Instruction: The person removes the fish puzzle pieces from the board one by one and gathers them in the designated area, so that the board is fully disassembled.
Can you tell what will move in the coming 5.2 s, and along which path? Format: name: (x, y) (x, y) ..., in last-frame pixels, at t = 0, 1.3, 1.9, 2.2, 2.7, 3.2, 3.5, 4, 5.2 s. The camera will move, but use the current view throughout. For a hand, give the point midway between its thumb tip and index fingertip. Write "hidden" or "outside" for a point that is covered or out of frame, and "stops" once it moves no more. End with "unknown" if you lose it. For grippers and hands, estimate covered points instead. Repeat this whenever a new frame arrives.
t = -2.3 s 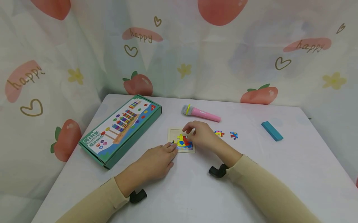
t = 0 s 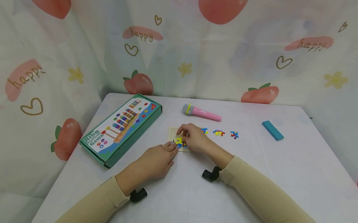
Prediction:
yellow puzzle piece with blue fin: (180, 141) (181, 141) (209, 137) (219, 141) (219, 142) stops
right hand: (186, 137) (189, 138) (216, 134) (225, 138) (225, 139) (220, 135) (201, 137) (191, 139) (195, 137)

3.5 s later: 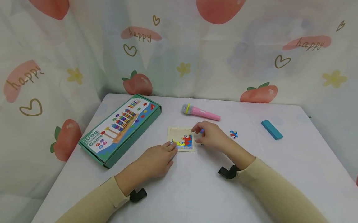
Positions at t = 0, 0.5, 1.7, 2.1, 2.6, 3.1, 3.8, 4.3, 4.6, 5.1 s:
red and blue edge puzzle piece: (187, 138) (187, 138) (188, 139) (188, 139) (188, 140) (188, 140) (203, 133) (234, 142) (237, 145) (236, 145)
right hand: (200, 136) (190, 139) (194, 137) (194, 137) (195, 137) (194, 137) (210, 132) (238, 140) (241, 143) (241, 143)

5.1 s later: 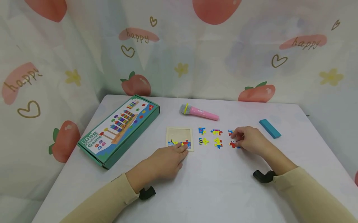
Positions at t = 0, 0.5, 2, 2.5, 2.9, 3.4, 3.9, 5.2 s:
light blue and yellow corner puzzle piece: (171, 144) (171, 144) (171, 145) (171, 145) (171, 144) (174, 141) (194, 140) (204, 153)
left hand: (192, 158) (192, 159) (177, 157) stops
right hand: (239, 142) (232, 137) (179, 145) (179, 144) (177, 142) (180, 138) (201, 137) (208, 149)

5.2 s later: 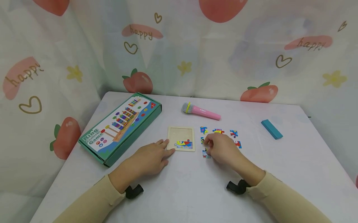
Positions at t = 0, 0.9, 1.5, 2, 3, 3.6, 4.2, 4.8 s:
yellow and light blue edge puzzle piece: (181, 144) (180, 143) (180, 144) (179, 143) (218, 153) (221, 155) (221, 155) hidden
right hand: (210, 149) (185, 146) (186, 143) (186, 140) (223, 151) (226, 152) (225, 152) (195, 142)

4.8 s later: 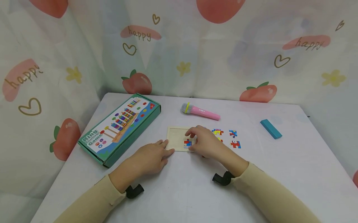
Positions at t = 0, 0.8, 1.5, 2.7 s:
red and blue corner puzzle piece: (188, 144) (187, 144) (190, 143) (239, 157)
right hand: (194, 142) (191, 147) (196, 142) (242, 154)

